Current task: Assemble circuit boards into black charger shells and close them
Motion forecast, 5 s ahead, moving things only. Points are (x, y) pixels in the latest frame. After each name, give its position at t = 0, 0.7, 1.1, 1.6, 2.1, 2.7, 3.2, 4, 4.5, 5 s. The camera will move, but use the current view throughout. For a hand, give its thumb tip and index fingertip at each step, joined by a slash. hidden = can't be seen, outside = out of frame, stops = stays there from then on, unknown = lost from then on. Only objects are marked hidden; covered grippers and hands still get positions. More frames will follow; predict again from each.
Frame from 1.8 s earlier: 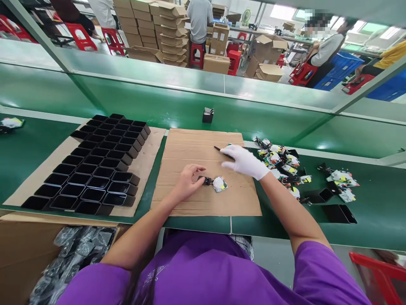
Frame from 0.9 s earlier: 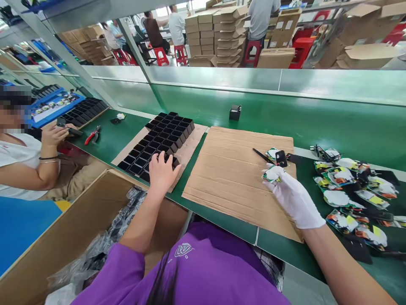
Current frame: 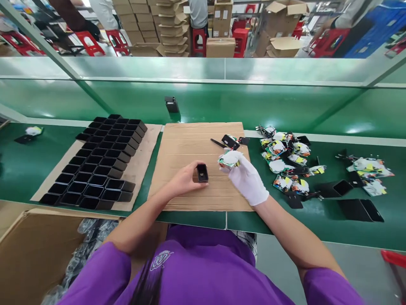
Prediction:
black charger shell: (202, 173) (208, 170) (209, 173) (208, 174) (209, 176) (210, 177) (209, 177) (209, 179) (209, 178) (211, 174)
circuit board with black plug cap: (230, 159) (226, 166) (222, 172) (219, 176) (217, 176) (217, 177) (217, 177) (217, 178) (218, 178) (226, 172)
left hand: (206, 183)/(206, 164) (214, 183)/(213, 162) (215, 185)/(213, 164) (218, 188)/(217, 167) (215, 191)/(216, 168) (215, 192)/(216, 168) (215, 191)/(217, 169) (215, 194)/(216, 171) (215, 193)/(216, 170) (217, 192)/(216, 167)
right hand: (236, 153)/(228, 156) (228, 172)/(227, 156) (219, 185)/(225, 161) (213, 190)/(221, 168) (212, 187)/(219, 179) (212, 185)/(218, 176) (212, 186)/(218, 171) (214, 188)/(218, 171) (213, 188)/(218, 172) (219, 185)/(228, 161)

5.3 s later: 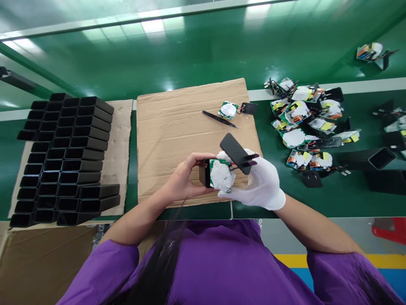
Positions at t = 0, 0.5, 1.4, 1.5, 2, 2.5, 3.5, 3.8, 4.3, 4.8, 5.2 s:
black charger shell: (205, 173) (204, 173) (204, 174) (204, 174) (203, 174) (203, 174) (204, 182) (206, 170) (216, 163) (215, 159) (215, 160)
circuit board with black plug cap: (221, 175) (216, 176) (216, 176) (216, 176) (215, 176) (215, 176) (215, 186) (208, 170) (214, 165) (212, 160) (211, 161)
left hand: (218, 190)/(214, 158) (217, 189)/(213, 161) (215, 189)/(213, 160) (215, 188)/(213, 160) (213, 188)/(213, 160) (214, 188)/(212, 161) (214, 192)/(211, 164) (215, 186)/(206, 154) (209, 172)/(215, 150) (210, 163)/(211, 147) (211, 164)/(214, 148)
right hand: (214, 189)/(222, 170) (210, 188)/(219, 179) (211, 186)/(216, 173) (211, 187)/(217, 175) (212, 185)/(213, 167) (211, 187)/(213, 167) (212, 190)/(210, 173) (207, 198)/(205, 147) (206, 175)/(205, 144) (205, 168)/(204, 140) (206, 167)/(204, 143)

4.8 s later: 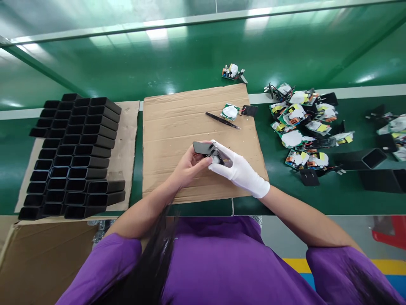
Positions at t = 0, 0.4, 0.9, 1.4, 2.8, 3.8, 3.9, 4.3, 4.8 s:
black charger shell: (218, 157) (217, 157) (201, 141) (181, 139) (176, 133) (214, 169) (218, 170) (221, 176) (219, 178)
circuit board with black plug cap: (215, 158) (214, 158) (193, 137) hidden hidden (215, 170) (218, 170) (221, 176) (229, 179)
circuit board with black plug cap: (230, 72) (230, 72) (230, 72) (230, 72) (159, 68) (216, 95) stops
left hand: (214, 159)/(214, 145) (215, 161)/(217, 146) (188, 132)/(199, 132) (163, 128)/(197, 137) (179, 131)/(182, 131) (216, 181)/(217, 161) (218, 182)/(219, 165) (222, 189)/(226, 167) (217, 187)/(229, 165)
right hand: (209, 165)/(208, 139) (209, 164)/(208, 142) (214, 160)/(212, 132) (215, 157)/(213, 163) (160, 78)/(161, 69) (212, 185)/(205, 150) (212, 185)/(209, 154) (216, 187)/(221, 158) (238, 176)/(226, 160)

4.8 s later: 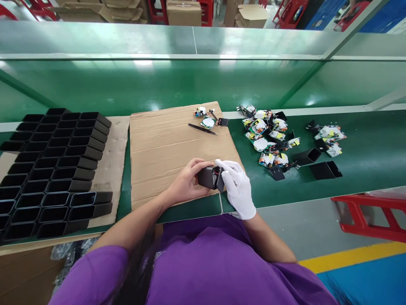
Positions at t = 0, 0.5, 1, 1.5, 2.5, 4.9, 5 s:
black charger shell: (208, 177) (206, 183) (205, 179) (206, 181) (229, 185) (195, 166) (195, 158)
left hand: (207, 186)/(215, 166) (206, 193)/(213, 179) (207, 191)/(214, 173) (207, 193)/(215, 175) (213, 194)/(223, 168) (204, 175)/(192, 157) (201, 171)/(189, 150)
right hand: (222, 171)/(212, 161) (214, 181)/(204, 167) (213, 176)/(205, 163) (212, 175)/(204, 165) (228, 182)/(231, 169) (201, 157)/(192, 149) (208, 151)/(198, 140)

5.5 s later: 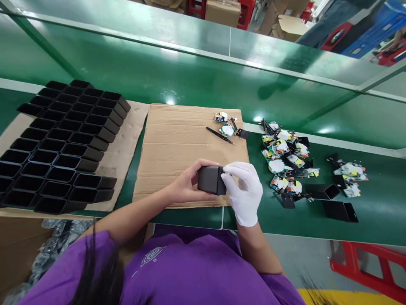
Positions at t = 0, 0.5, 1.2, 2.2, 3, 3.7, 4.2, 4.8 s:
black charger shell: (209, 180) (210, 174) (220, 113) (207, 79) (170, 65) (91, 79) stops
circuit board with black plug cap: hidden (217, 176) (225, 107) hidden hidden hidden hidden hidden
circuit board with black plug cap: (221, 117) (221, 117) (221, 117) (221, 117) (221, 117) (221, 117) (224, 141) (229, 172)
left hand: (216, 198)/(219, 168) (216, 191)/(215, 163) (192, 162)/(193, 134) (200, 159)/(201, 148) (198, 158)/(202, 146) (202, 162)/(205, 150) (202, 169)/(207, 165) (102, 180)/(83, 177)
right hand: (224, 172)/(223, 169) (220, 191)/(240, 166) (214, 117)/(223, 96) (222, 132)/(227, 127) (182, 84)/(185, 75) (216, 125)/(219, 119) (217, 151)/(218, 132) (222, 179)/(222, 161)

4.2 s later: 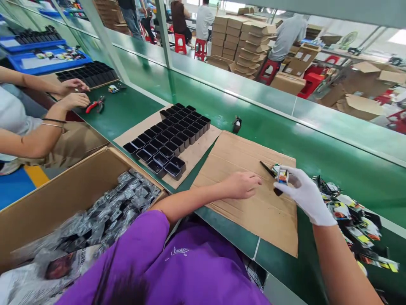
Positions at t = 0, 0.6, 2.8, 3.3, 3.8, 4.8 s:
circuit board with black plug cap: (282, 176) (284, 205) (283, 193) (295, 193) (292, 193) (280, 199)
black charger shell: (178, 164) (180, 163) (260, 192) (252, 192) (256, 192) (255, 197)
left hand: (255, 190)/(262, 189) (185, 163)/(174, 157) (265, 193)/(276, 192) (255, 207)/(266, 182) (259, 206)/(263, 187) (260, 209)/(272, 192)
right hand: (274, 181)/(278, 167) (272, 207)/(276, 192) (277, 190)/(266, 184) (281, 194)/(283, 182) (278, 199)/(280, 181) (259, 208)/(277, 194)

